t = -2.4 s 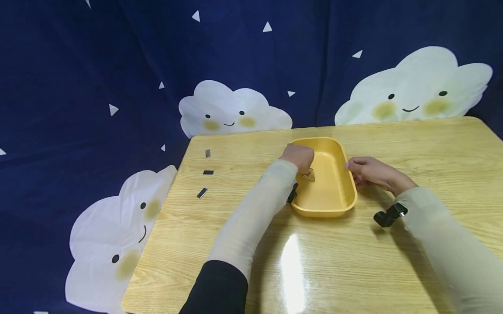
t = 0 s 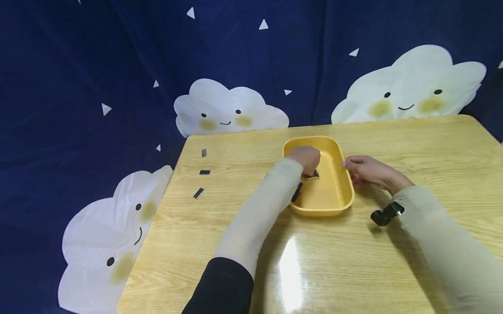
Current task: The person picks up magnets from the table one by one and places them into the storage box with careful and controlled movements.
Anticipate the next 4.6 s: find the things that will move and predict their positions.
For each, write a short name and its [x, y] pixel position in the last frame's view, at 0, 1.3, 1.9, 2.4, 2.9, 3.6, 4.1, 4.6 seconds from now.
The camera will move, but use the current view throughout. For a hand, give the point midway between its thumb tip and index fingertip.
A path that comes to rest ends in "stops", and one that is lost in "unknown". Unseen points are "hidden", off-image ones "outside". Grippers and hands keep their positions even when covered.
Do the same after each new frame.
left hand: [311, 169] [265, 149] [241, 147] [205, 153] [205, 159] [209, 161] [212, 163] [211, 166]

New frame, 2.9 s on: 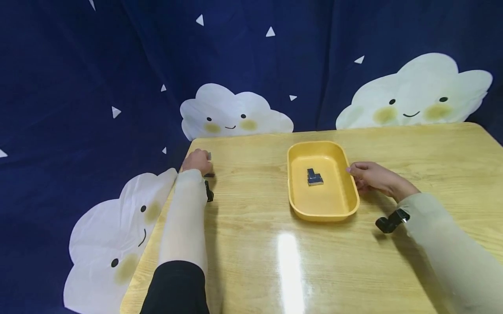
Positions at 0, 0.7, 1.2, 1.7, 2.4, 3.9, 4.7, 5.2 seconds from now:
small dark rectangular magnet: [209, 156] [209, 155] hidden hidden hidden [242, 146] [263, 145] [271, 148]
left hand: [210, 162] [214, 163] [216, 166] [216, 169] [219, 167] [245, 148] [265, 148] [273, 149]

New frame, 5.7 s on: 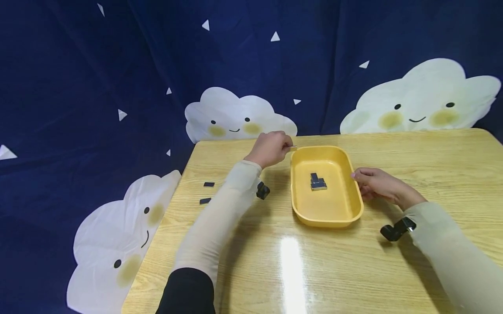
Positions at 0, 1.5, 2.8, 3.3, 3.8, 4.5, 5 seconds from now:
small dark rectangular magnet: [292, 147] [317, 160] [312, 175] [315, 176] hidden hidden hidden
left hand: [292, 149] [318, 159] [310, 170] [312, 172] [315, 174] [312, 170] [313, 169]

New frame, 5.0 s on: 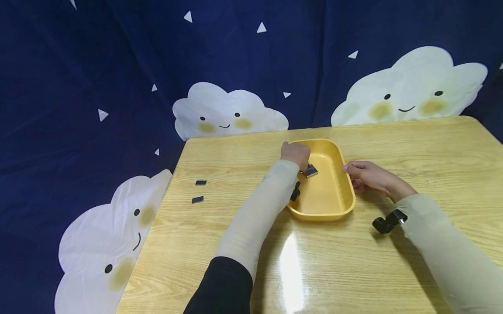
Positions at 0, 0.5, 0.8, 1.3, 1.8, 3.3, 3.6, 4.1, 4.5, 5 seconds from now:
left hand: [305, 164] [305, 162] [304, 157] [293, 151] [273, 147] [191, 165] [183, 173] [203, 180] [203, 183] [202, 184]

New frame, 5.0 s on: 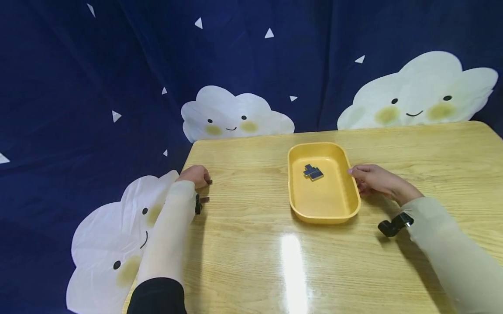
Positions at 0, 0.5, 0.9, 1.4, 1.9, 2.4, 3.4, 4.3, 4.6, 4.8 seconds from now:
small dark rectangular magnet: [209, 182] [209, 182] [209, 181] [212, 179] [223, 173] [229, 172] [269, 156] [304, 158] [310, 161] [317, 161]
left hand: [209, 184] [209, 182] [209, 183] [213, 179] [224, 173] [231, 172] [267, 156] [302, 158] [310, 161] [315, 162]

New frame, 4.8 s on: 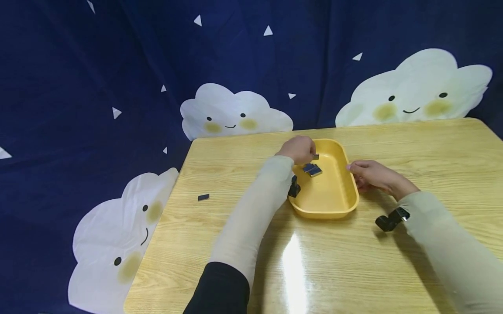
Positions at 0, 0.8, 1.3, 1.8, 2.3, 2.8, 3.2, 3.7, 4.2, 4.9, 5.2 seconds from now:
left hand: [314, 158] [312, 164] [313, 164] [317, 170] [315, 171] [317, 160] [319, 162] [313, 163] [278, 162] [233, 169] [221, 177]

